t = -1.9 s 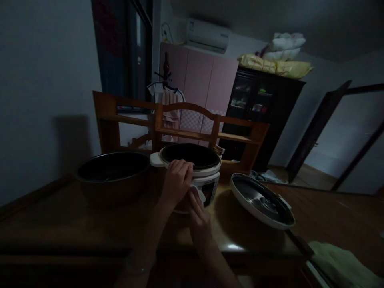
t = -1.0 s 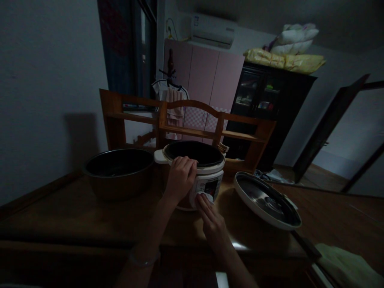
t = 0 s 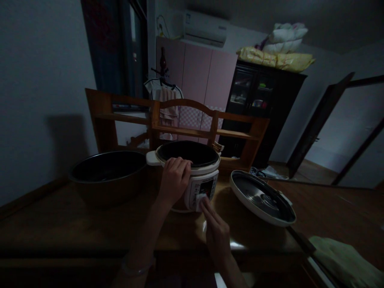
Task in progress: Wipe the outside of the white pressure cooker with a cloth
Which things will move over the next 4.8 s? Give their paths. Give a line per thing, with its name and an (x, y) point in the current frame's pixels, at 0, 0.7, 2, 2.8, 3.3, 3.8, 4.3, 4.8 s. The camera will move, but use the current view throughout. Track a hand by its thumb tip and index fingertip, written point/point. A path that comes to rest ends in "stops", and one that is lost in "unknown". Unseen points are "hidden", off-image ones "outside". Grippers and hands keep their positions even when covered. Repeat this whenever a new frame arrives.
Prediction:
small white cloth: (202, 201) (194, 198) (204, 201) (204, 197) (216, 186) (219, 177) (210, 182) (221, 182)
right hand: (213, 220)/(202, 202) (199, 218)/(186, 202) (212, 220)/(200, 204) (209, 219)/(197, 202) (224, 190)/(221, 175) (228, 189)/(225, 175) (216, 196)/(211, 179) (224, 196)/(223, 178)

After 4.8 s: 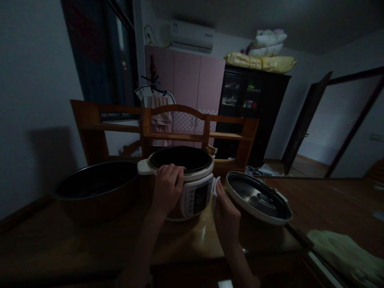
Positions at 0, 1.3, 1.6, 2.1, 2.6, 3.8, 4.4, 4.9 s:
small white cloth: (215, 186) (208, 184) (205, 201) (213, 190) (208, 199) (214, 184) (214, 202) (198, 208)
right hand: (219, 200)/(217, 182) (213, 198)/(208, 182) (212, 216)/(205, 198) (221, 198)/(216, 182) (214, 207)/(208, 191) (216, 193)/(213, 181) (218, 208)/(213, 196) (203, 232)/(195, 206)

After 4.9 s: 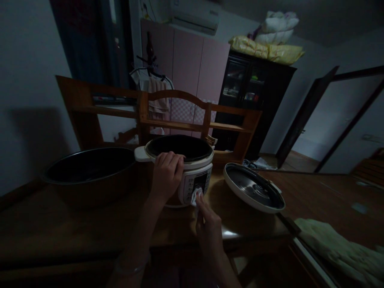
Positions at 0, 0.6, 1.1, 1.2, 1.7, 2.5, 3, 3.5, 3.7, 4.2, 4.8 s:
small white cloth: (197, 196) (207, 193) (194, 206) (187, 212) (208, 193) (192, 212) (203, 201) (198, 204) (202, 200) (207, 204) (199, 207)
right hand: (201, 218)/(194, 194) (210, 205)/(209, 185) (197, 225)/(193, 202) (192, 227)/(188, 207) (212, 203)/(209, 189) (200, 224)/(194, 205) (207, 209)/(205, 192) (201, 213)/(199, 198) (205, 208)/(202, 199) (212, 203)/(209, 196) (204, 208)/(205, 194)

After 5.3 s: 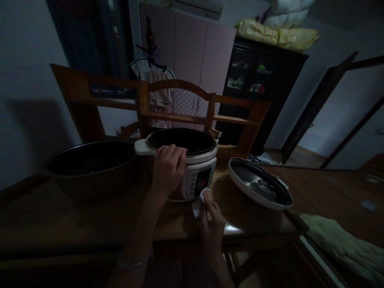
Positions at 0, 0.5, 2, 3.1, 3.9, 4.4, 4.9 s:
small white cloth: (200, 202) (197, 204) (196, 207) (193, 208) (191, 210) stops
right hand: (206, 207)/(206, 191) (202, 211)/(200, 193) (201, 213)/(194, 197) (199, 216)/(191, 200) (198, 219)/(189, 200) (197, 220)/(188, 202) (196, 220)/(187, 203)

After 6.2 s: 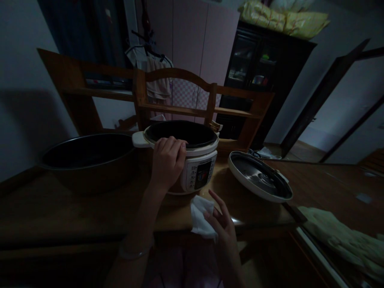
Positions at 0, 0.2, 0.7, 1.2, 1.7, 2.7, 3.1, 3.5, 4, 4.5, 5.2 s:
small white cloth: (203, 217) (204, 223) (204, 224) (200, 230) (201, 240) (209, 245) (204, 245) (208, 212) (206, 208) (217, 202) (211, 165)
right hand: (209, 212)/(211, 192) (209, 217)/(210, 197) (209, 215)/(208, 210) (208, 215)/(206, 215) (208, 216)/(208, 226) (219, 222)/(219, 230) (212, 228)/(212, 232) (209, 227)/(206, 223) (217, 224)/(204, 213) (224, 216)/(218, 216) (214, 169)/(216, 158)

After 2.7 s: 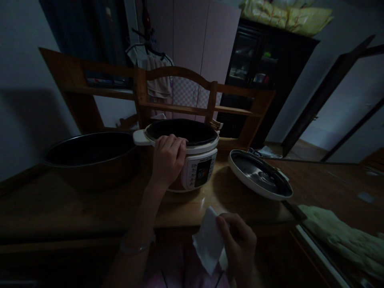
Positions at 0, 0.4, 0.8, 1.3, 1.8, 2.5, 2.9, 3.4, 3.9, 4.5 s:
small white cloth: (209, 240) (203, 240) (208, 209) (206, 204) (217, 199) (211, 163) (220, 158) (212, 158) (193, 166) (192, 184)
right hand: (219, 218)/(218, 226) (212, 223)/(211, 228) (208, 223)/(205, 219) (217, 220)/(204, 209) (224, 213)/(217, 212) (214, 167)/(216, 156) (223, 164)/(227, 151) (215, 167)/(213, 151) (191, 181)/(185, 166) (197, 199)/(185, 185)

